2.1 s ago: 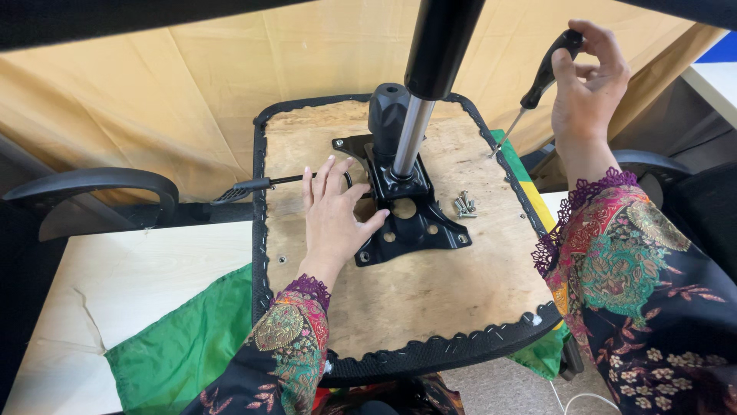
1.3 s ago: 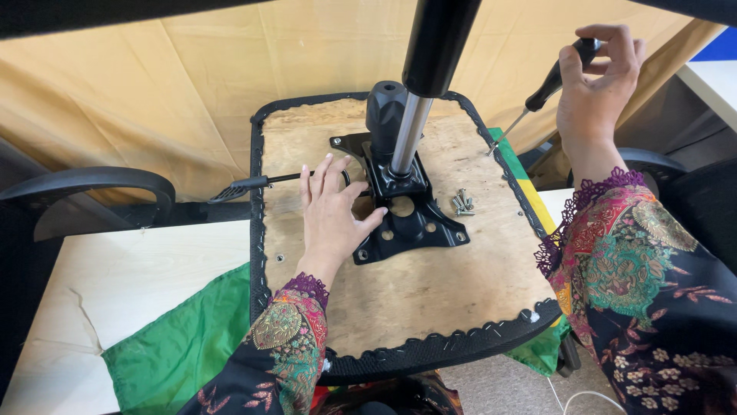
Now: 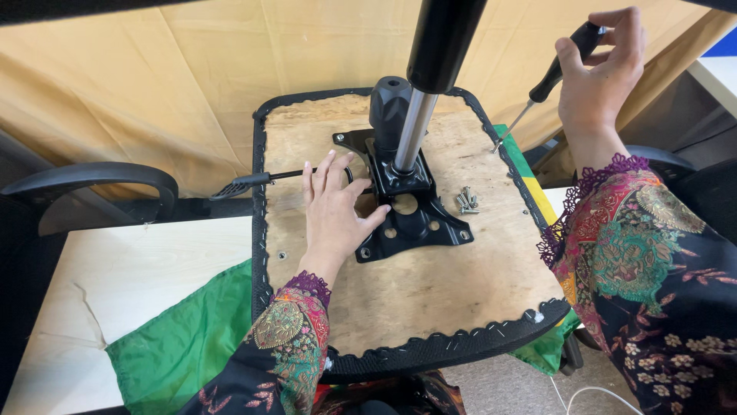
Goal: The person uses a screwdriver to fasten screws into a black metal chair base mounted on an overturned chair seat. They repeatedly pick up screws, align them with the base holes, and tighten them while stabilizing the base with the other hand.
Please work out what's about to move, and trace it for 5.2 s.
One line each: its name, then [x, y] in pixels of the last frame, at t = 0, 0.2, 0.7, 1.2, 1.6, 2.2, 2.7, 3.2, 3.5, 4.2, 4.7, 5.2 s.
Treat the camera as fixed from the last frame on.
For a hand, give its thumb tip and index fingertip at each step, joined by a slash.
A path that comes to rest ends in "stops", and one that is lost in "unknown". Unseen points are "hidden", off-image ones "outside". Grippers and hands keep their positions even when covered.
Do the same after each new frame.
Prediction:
right hand: [566, 46]/[593, 22] [571, 43]/[588, 22] [555, 48]/[578, 23] [560, 47]/[582, 19] [574, 45]/[581, 18] [567, 39]/[573, 17] [580, 46]/[584, 28] [563, 46]/[587, 27] [561, 48]/[581, 25] [570, 48]/[602, 26] [563, 46]/[589, 22] [567, 43]/[587, 24]

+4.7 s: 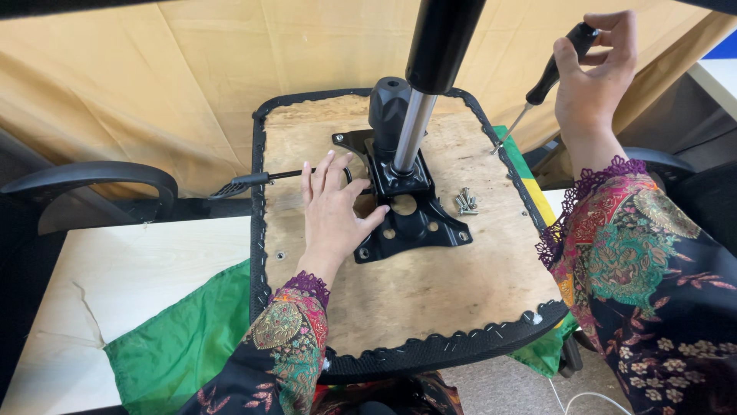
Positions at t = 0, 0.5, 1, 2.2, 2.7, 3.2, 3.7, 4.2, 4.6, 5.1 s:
right hand: [564, 49]/[590, 26] [568, 46]/[588, 27] [584, 43]/[600, 26] [582, 33]/[584, 18] [571, 48]/[588, 33] [558, 49]/[577, 37] [569, 42]/[584, 32] [583, 39]/[588, 29] [572, 44]/[597, 39] [564, 48]/[597, 31]

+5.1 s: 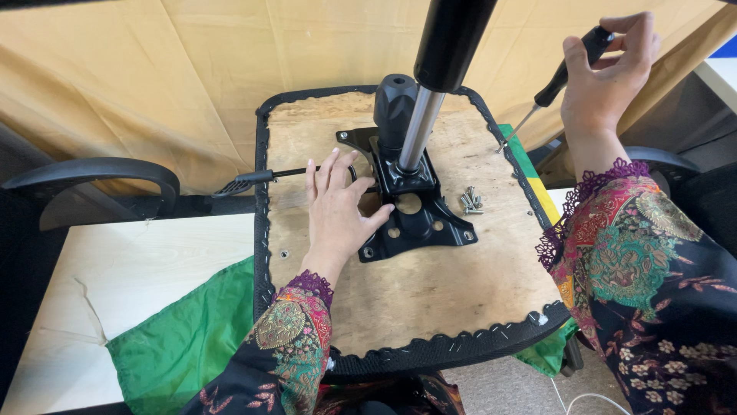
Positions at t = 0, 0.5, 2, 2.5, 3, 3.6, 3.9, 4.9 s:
right hand: [572, 42]/[606, 25] [574, 45]/[586, 26] [560, 49]/[581, 38] [568, 41]/[586, 33] [574, 38]/[585, 33] [574, 32]/[583, 31] [566, 39]/[583, 35] [568, 39]/[576, 36]

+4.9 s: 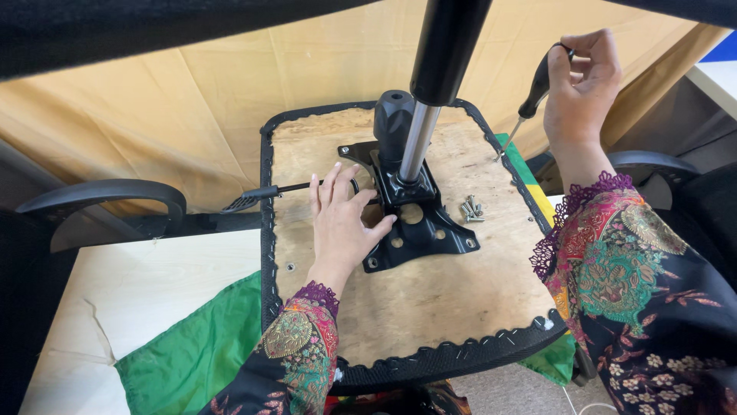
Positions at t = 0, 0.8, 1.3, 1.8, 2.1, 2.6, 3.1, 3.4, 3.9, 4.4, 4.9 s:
right hand: [557, 54]/[564, 51] [554, 60]/[569, 52] [568, 58]/[568, 52] [560, 59]/[568, 50] [551, 64]/[569, 55] [544, 64]/[563, 49] [556, 50]/[558, 48] [550, 57]/[565, 52] [552, 48]/[560, 51] [582, 57]/[583, 57] [552, 57]/[568, 55]

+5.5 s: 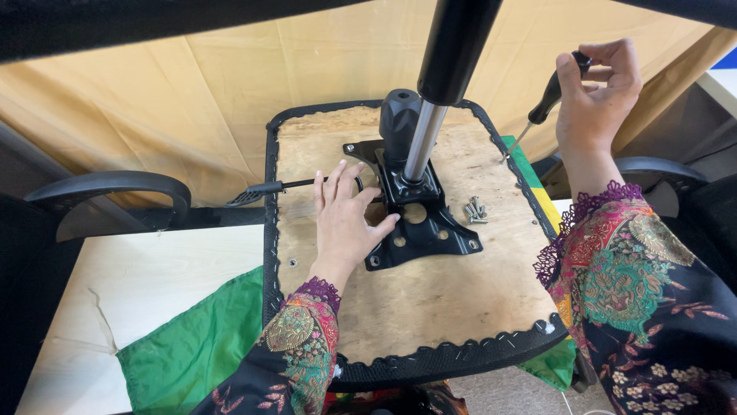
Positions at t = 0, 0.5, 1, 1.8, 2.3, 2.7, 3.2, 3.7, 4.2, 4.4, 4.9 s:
right hand: [565, 60]/[582, 56] [566, 62]/[579, 58] [564, 60]/[575, 53] [557, 61]/[566, 47] [584, 59]/[582, 51] [567, 62]/[580, 58] [581, 55]/[583, 51] [574, 66]/[590, 61] [575, 59]/[585, 59] [573, 60]/[582, 60] [568, 59]/[578, 56]

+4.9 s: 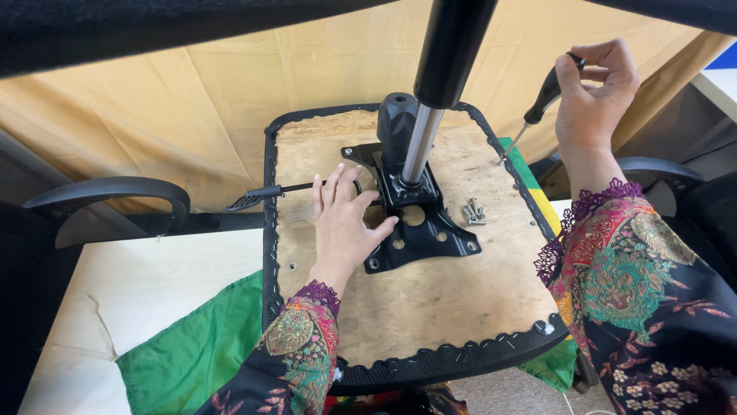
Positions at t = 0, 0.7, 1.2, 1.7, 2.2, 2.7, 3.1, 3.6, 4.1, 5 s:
right hand: [563, 60]/[573, 57] [563, 64]/[578, 63] [580, 64]/[581, 64] [560, 66]/[579, 66] [548, 64]/[550, 54] [559, 65]/[555, 46] [547, 69]/[553, 52] [569, 69]/[563, 51] [558, 76]/[570, 61] [563, 71]/[574, 58]

